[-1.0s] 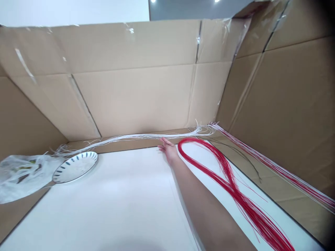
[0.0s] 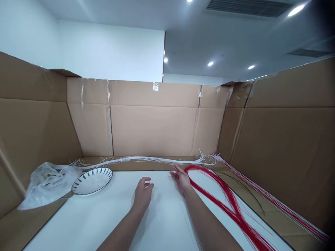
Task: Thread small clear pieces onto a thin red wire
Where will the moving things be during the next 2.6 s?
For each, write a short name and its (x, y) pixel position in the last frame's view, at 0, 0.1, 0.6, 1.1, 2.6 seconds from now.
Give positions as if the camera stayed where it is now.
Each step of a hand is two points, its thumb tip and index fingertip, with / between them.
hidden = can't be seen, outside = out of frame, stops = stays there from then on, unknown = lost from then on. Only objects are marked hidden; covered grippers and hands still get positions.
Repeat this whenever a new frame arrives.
single thin red wire: (191, 220) (187, 217) (183, 205) (175, 188) (186, 209)
left hand: (154, 180)/(152, 179) (155, 177)/(153, 175) (174, 157)/(172, 154) (180, 157)/(178, 155) (179, 169)/(179, 166)
right hand: (176, 166)/(175, 165) (175, 166)/(174, 165) (177, 168)/(176, 163) (175, 167)/(174, 163) (182, 160)/(180, 161)

